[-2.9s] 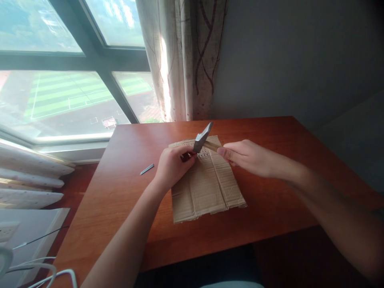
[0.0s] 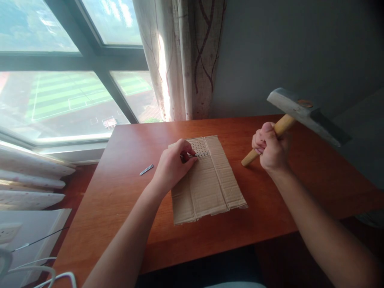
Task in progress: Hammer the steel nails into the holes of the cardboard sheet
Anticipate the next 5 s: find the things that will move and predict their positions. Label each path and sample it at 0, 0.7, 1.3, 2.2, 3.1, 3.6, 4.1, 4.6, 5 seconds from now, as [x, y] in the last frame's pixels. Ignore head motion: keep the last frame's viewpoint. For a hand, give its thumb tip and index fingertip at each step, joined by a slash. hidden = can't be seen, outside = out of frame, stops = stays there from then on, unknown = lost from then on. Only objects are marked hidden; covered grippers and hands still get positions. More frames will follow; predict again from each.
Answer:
hammer with wooden handle: [287, 122] [293, 130] [303, 131] [305, 131] [301, 131] [303, 131] [303, 131] [300, 132] [246, 138]
steel nail: [146, 168] [148, 168] [149, 167] [165, 158] [192, 153] stops
left hand: [193, 159]/[192, 155] [161, 150]/[162, 151] [149, 169]/[146, 172] [164, 159]/[161, 159] [190, 155]/[190, 154] stops
right hand: [264, 122]/[268, 142] [273, 129]/[274, 148] [283, 127]/[282, 149] [285, 127]/[283, 148] [280, 127]/[280, 148] [281, 127]/[282, 148] [283, 127]/[282, 148] [280, 126]/[279, 148] [238, 138]/[248, 150]

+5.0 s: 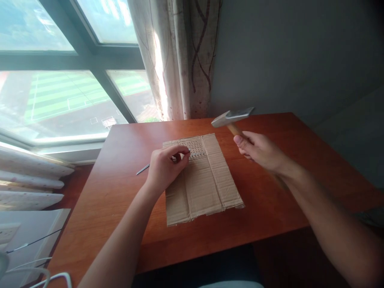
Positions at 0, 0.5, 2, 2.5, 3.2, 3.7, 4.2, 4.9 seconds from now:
hammer with wooden handle: [241, 138] [215, 144] [210, 150] [210, 152] [274, 119] [281, 124] [287, 125] [292, 128]
left hand: [187, 156]/[188, 156] [186, 157]/[188, 156] [188, 160]/[186, 156] [187, 159]/[186, 155] [188, 160]/[187, 156] [187, 160]/[187, 156] [160, 148]/[162, 146] [147, 168]/[145, 172]
right hand: [234, 137]/[244, 150] [211, 145]/[231, 158] [205, 151]/[227, 162] [204, 153]/[223, 165] [249, 121]/[258, 141] [263, 120]/[266, 142] [268, 120]/[270, 143] [276, 122]/[274, 146]

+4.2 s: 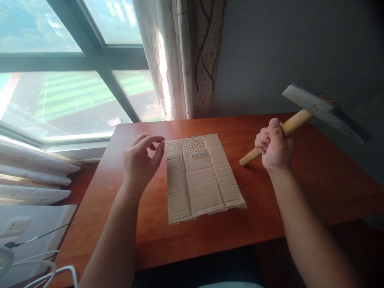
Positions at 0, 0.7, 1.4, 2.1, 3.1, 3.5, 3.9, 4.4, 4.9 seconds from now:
hammer with wooden handle: [293, 124] [298, 128] [302, 129] [304, 129] [305, 130] [305, 130] [303, 130] [260, 129] [216, 141]
steel nail: [147, 167] [151, 165] [151, 163] [186, 150] [188, 151] stops
left hand: [163, 146]/[165, 144] [150, 166]/[148, 170] [150, 165]/[148, 168] [185, 152]/[183, 150] [187, 153]/[186, 152] stops
right hand: [273, 119]/[275, 142] [282, 121]/[278, 145] [281, 122]/[280, 146] [280, 123]/[282, 146] [281, 122]/[282, 146] [282, 123]/[281, 146] [282, 122]/[281, 146] [247, 129]/[257, 147] [212, 140]/[230, 159]

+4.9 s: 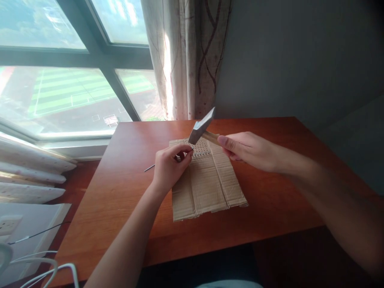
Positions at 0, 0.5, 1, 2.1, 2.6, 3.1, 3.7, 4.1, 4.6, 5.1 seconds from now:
hammer with wooden handle: [221, 141] [220, 140] [217, 147] [217, 151] [274, 127] [291, 130] [295, 131] [298, 131] stops
steel nail: [149, 168] [149, 168] [149, 168] [149, 168] [152, 166] [154, 164] [173, 145] [188, 152] stops
left hand: [191, 153]/[191, 154] [190, 154]/[191, 153] [190, 156]/[192, 154] [191, 161]/[191, 146] [171, 146]/[172, 142] [154, 165]/[151, 167] [173, 149]/[169, 145] [186, 154]/[185, 152] stops
right hand: [218, 140]/[234, 158] [217, 140]/[232, 157] [215, 145]/[230, 161] [213, 149]/[228, 164] [262, 127]/[264, 147] [278, 130]/[276, 150] [282, 130]/[278, 151] stops

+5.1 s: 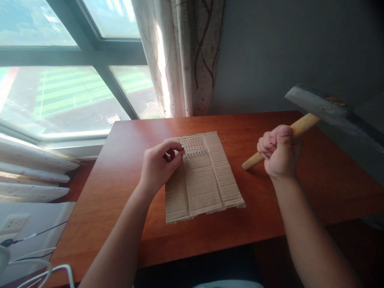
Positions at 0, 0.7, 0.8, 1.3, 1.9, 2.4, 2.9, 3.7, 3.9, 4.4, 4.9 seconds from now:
hammer with wooden handle: [301, 126] [301, 126] [301, 126] [300, 126] [215, 142] [209, 140] [206, 148] [205, 148] [206, 150] [251, 148] [254, 158]
right hand: [284, 126]/[279, 148] [285, 126]/[279, 148] [285, 126]/[279, 148] [282, 126]/[277, 147] [212, 136]/[224, 155] [204, 136]/[222, 157] [202, 144]/[220, 162] [200, 147]/[219, 163] [200, 148]/[219, 164] [241, 137]/[241, 142] [242, 144]/[245, 148]

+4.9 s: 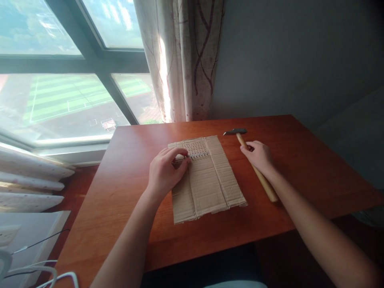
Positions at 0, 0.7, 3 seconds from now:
hammer with wooden handle: [252, 160] [238, 157] [238, 158]
left hand: [186, 159]/[186, 157] [174, 153]/[175, 150] [177, 161]/[171, 170]
right hand: [241, 147]/[243, 151] [229, 146]/[232, 146] [238, 144]/[234, 142]

